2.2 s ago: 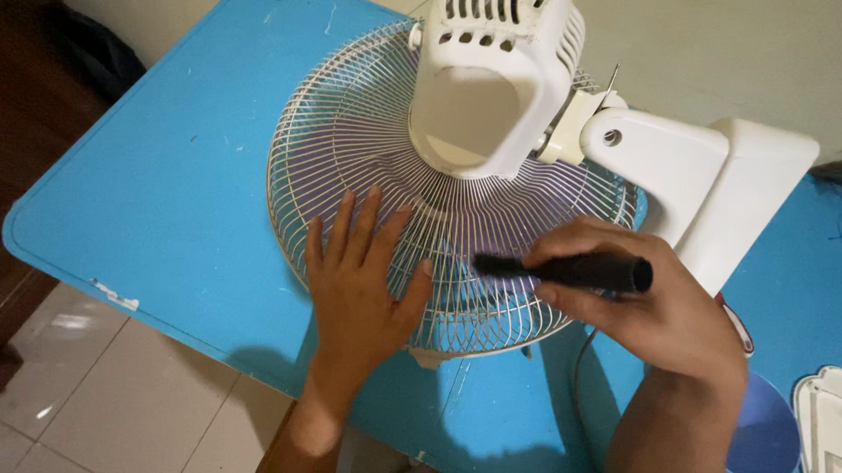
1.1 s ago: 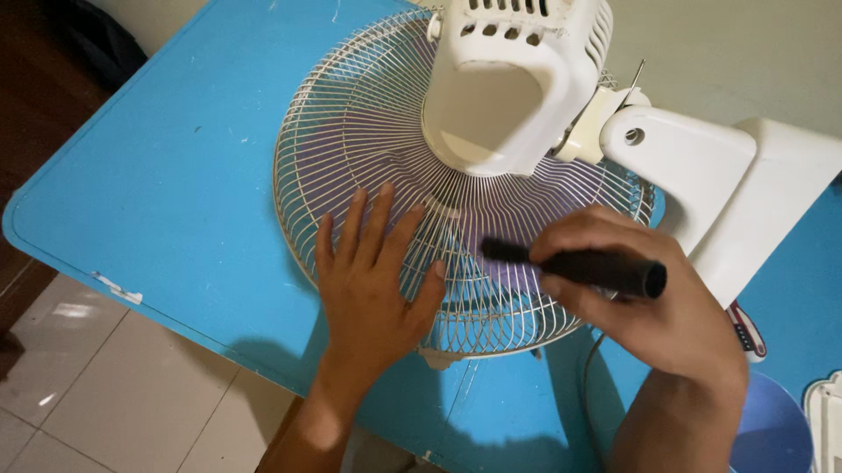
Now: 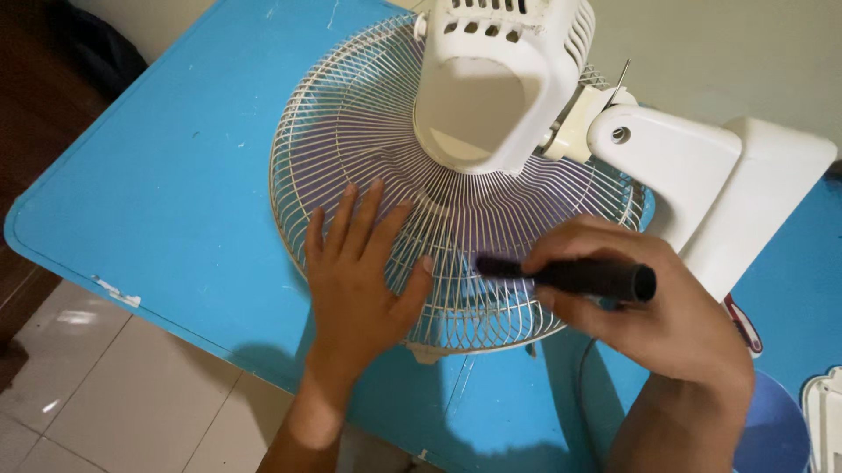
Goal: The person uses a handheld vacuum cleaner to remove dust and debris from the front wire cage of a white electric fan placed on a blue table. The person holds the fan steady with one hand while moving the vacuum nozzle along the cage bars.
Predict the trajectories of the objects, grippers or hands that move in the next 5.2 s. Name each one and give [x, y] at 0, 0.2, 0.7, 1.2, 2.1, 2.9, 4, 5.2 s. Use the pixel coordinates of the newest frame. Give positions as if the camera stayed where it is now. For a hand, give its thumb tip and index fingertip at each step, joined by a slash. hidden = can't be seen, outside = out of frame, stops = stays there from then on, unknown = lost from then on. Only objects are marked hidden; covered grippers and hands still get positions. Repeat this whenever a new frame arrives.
black handheld brush nozzle: [568, 275] [565, 276] [567, 271] [565, 283] [559, 290] [563, 273] [565, 251] [575, 214]
right hand: [547, 304]/[534, 274] [538, 305]/[527, 273] [543, 299]/[532, 261] [542, 310]/[533, 281] [538, 320]/[523, 290] [540, 300]/[534, 267] [536, 282]/[529, 244] [547, 232]/[556, 198]

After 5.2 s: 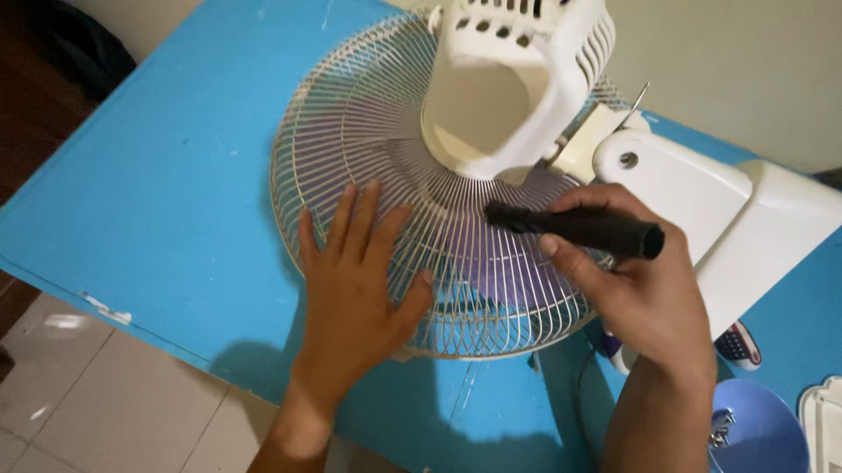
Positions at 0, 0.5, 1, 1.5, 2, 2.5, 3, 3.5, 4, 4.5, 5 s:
black handheld brush nozzle: [576, 227] [564, 180] [571, 190] [587, 170] [591, 173] [598, 179] [627, 213] [635, 223] [622, 242] [611, 240] [607, 235]
white electric fan: [500, 173] [492, 165] [493, 157] [490, 156] [493, 157] [500, 163] [505, 167] stops
left hand: [427, 275]/[402, 209] [443, 251]/[416, 189] [443, 249]/[420, 187] [439, 248]/[416, 186] [441, 244]/[420, 186] [444, 244]/[419, 183] [444, 246]/[425, 184] stops
right hand: [547, 245]/[557, 211] [538, 195]/[551, 166] [542, 200]/[560, 172] [555, 176]/[576, 151] [556, 178]/[578, 152] [569, 189]/[586, 161] [590, 227]/[600, 201] [604, 250]/[608, 216] [595, 270]/[588, 231] [587, 267]/[580, 230] [585, 261]/[579, 222]

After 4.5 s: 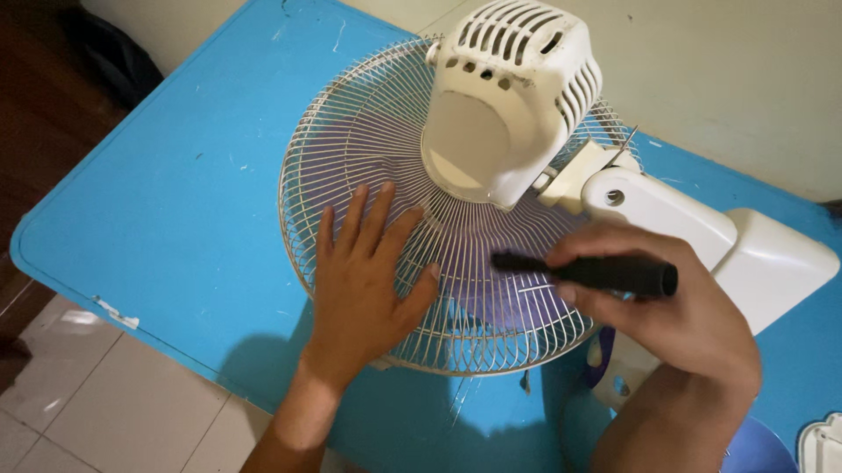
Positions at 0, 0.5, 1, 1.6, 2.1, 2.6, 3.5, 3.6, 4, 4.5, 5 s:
black handheld brush nozzle: [587, 271] [583, 267] [601, 333] [635, 318] [654, 276] [664, 267] [663, 279] [666, 274] [666, 265] [668, 288] [652, 264]
left hand: [431, 268]/[417, 209] [432, 269]/[417, 210] [430, 265]/[417, 208] [431, 263]/[419, 207] [430, 265]/[419, 208] [431, 264]/[420, 204] [432, 264]/[423, 206] [433, 264]/[422, 207] [523, 322]/[515, 261] stops
right hand: [564, 296]/[559, 260] [562, 290]/[557, 252] [585, 364]/[562, 333] [619, 350]/[595, 314] [623, 297]/[623, 265] [634, 290]/[636, 253] [636, 303]/[634, 265] [641, 297]/[643, 260] [641, 284]/[653, 248] [641, 311]/[646, 272] [622, 277]/[635, 240]

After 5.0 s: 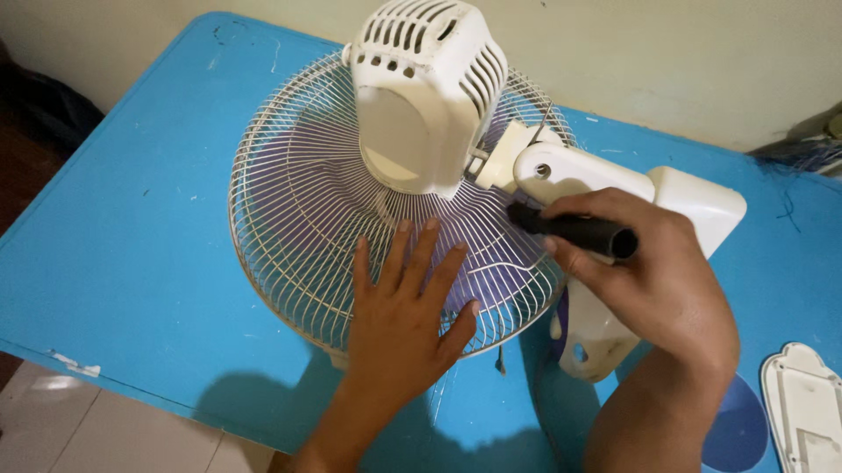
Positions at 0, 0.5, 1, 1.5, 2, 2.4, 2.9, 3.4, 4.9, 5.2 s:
black handheld brush nozzle: [574, 229] [557, 220] [551, 227] [598, 236] [607, 252] [608, 288] [616, 306] [609, 311] [605, 337] [616, 334]
left hand: [475, 306]/[458, 248] [475, 304]/[457, 247] [472, 303]/[455, 247] [472, 302]/[456, 248] [471, 304]/[458, 247] [473, 317]/[457, 253] [461, 327]/[447, 262] [368, 288]/[336, 224] [375, 284]/[350, 235] [379, 287]/[351, 238]
right hand: [550, 245]/[556, 208] [535, 241]/[539, 203] [529, 247]/[532, 210] [577, 254]/[583, 220] [588, 271]/[592, 238] [591, 305]/[597, 269] [594, 316]/[607, 287] [591, 322]/[603, 294] [590, 347]/[609, 315] [603, 337]/[613, 310]

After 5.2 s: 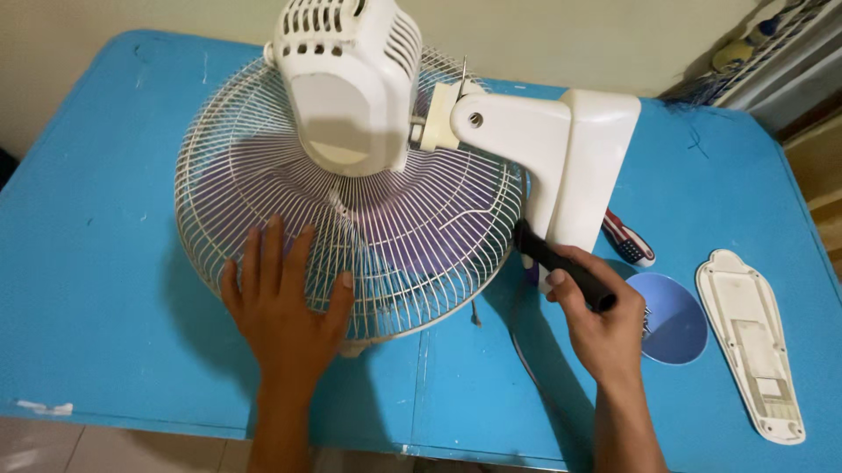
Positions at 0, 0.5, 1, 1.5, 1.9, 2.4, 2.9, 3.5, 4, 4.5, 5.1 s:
black handheld brush nozzle: [564, 267] [568, 244] [562, 202] [571, 219] [577, 233] [582, 229] [581, 227] [572, 192] [576, 200] [574, 202] [585, 200]
white electric fan: [372, 171] [368, 166] [371, 161] [366, 159] [401, 135] [398, 143] [411, 143] [415, 141] [412, 146] [405, 141] [410, 146]
left hand: [343, 272]/[306, 232] [356, 273]/[311, 235] [360, 279]/[311, 240] [355, 278]/[306, 242] [481, 203]/[486, 127] [533, 124]/[570, 11] [548, 121]/[595, 22] [541, 115]/[592, 26] [521, 103]/[554, 50] [501, 199]/[522, 158] [498, 213]/[515, 168]
right hand: [553, 271]/[558, 246] [559, 248]/[561, 228] [555, 209]/[560, 190] [564, 233]/[575, 211] [570, 243]/[580, 222] [573, 243]/[586, 217] [580, 235]/[580, 217] [574, 204]/[577, 187] [573, 204]/[576, 190] [577, 210]/[581, 196] [586, 206]/[586, 193]

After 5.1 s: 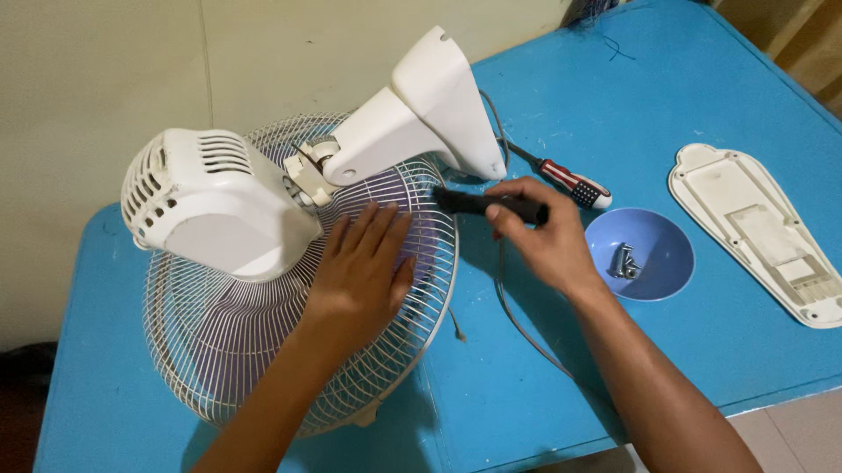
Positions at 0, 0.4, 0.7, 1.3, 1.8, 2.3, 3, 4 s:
black handheld brush nozzle: [489, 205] [483, 224] [493, 243] [489, 262] [492, 269] [507, 260] [514, 248] [493, 260]
white electric fan: [296, 250] [291, 256] [287, 260] [300, 264] [307, 279] [307, 282] [306, 283] [302, 289]
left hand: [411, 261]/[405, 215] [399, 305]/[385, 254] [383, 403]/[353, 324] [395, 391]/[348, 341] [426, 376]/[377, 328] [425, 375]/[378, 330] [457, 372]/[412, 324] [460, 380]/[419, 332]
right hand: [491, 211]/[489, 197] [488, 236]/[485, 219] [488, 258]/[490, 229] [486, 272]/[486, 247] [486, 279]/[488, 252] [503, 267]/[501, 249] [511, 254]/[513, 236] [496, 273]/[491, 251]

